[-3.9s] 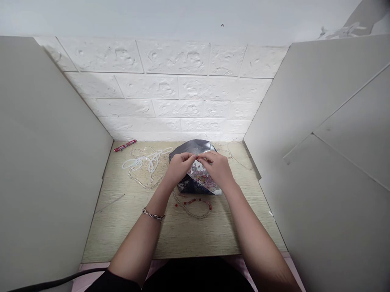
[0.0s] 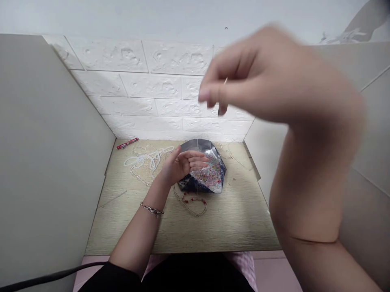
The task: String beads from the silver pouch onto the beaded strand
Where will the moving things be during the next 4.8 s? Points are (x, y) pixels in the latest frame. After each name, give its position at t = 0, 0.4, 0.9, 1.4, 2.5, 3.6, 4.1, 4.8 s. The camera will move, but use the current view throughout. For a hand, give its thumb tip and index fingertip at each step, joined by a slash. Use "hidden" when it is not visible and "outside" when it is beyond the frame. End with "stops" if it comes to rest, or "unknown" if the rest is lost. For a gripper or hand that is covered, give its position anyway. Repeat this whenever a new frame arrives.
left hand: (181, 146)/(203, 156) (198, 155)/(197, 162) (199, 155)/(198, 162) (201, 156)/(200, 163) (201, 155)/(198, 163) (202, 155)/(203, 161) stops
right hand: (206, 99)/(205, 110) (201, 154)/(199, 159) (217, 173)/(214, 175) (219, 171)/(214, 175) (205, 157)/(203, 155) (205, 158)/(202, 156) stops

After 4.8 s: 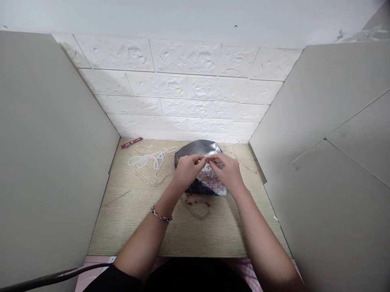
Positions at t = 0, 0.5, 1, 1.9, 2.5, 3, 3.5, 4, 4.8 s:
left hand: (207, 159)/(207, 163) (208, 159)/(209, 162) (209, 158)/(209, 166) (207, 155)/(214, 170) (205, 154)/(205, 161) (204, 154)/(206, 160) (204, 153)/(205, 159) (210, 157)/(212, 162) (211, 160)/(214, 164)
right hand: (210, 162)/(207, 160) (209, 162)/(207, 162) (209, 161)/(207, 161) (211, 164)/(205, 164) (217, 168)/(214, 173) (219, 179)/(214, 180) (217, 159)/(214, 163) (214, 157)/(213, 156) (211, 160)/(212, 157)

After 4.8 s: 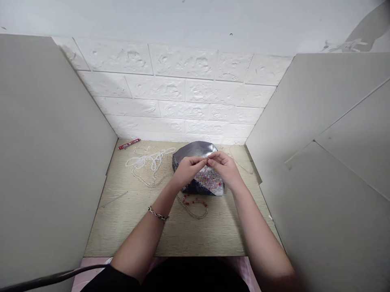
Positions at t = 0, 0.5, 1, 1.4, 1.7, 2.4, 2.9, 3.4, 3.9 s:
left hand: (208, 161)/(211, 165) (208, 163)/(210, 169) (209, 162)/(204, 174) (209, 161)/(212, 165) (209, 163)/(211, 169) (207, 159)/(208, 166) (207, 160)/(207, 166) (206, 161)/(205, 168) (206, 159)/(208, 164)
right hand: (208, 161)/(209, 158) (207, 164)/(208, 161) (206, 165)/(205, 163) (209, 161)/(206, 162) (212, 160)/(210, 160) (216, 177)/(214, 179) (216, 176)/(213, 179) (215, 156)/(211, 162) (213, 157)/(210, 155)

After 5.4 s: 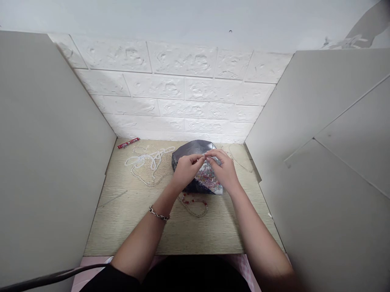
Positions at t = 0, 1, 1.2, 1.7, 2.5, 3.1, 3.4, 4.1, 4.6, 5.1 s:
left hand: (205, 158)/(207, 162) (206, 157)/(207, 167) (205, 159)/(206, 169) (209, 160)/(207, 168) (195, 162)/(196, 161) (203, 160)/(201, 166) (206, 160)/(204, 167) (204, 160)/(201, 169) stops
right hand: (209, 158)/(204, 156) (207, 161)/(205, 162) (207, 162)/(206, 165) (213, 158)/(209, 159) (214, 176)/(213, 179) (210, 156)/(209, 155) (211, 157)/(210, 155) (208, 158)/(206, 156) (207, 158)/(204, 157) (207, 160)/(203, 159)

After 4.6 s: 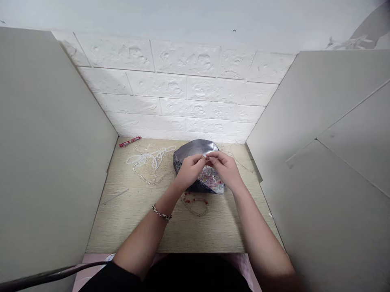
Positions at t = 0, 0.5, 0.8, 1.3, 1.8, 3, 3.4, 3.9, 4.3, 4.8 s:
left hand: (205, 161)/(202, 168) (206, 159)/(201, 169) (203, 160)/(200, 168) (202, 159)/(199, 167) (204, 160)/(200, 169) (203, 161)/(198, 168) (206, 158)/(207, 166) (208, 157)/(209, 165) (209, 157)/(208, 165) (209, 156)/(214, 169)

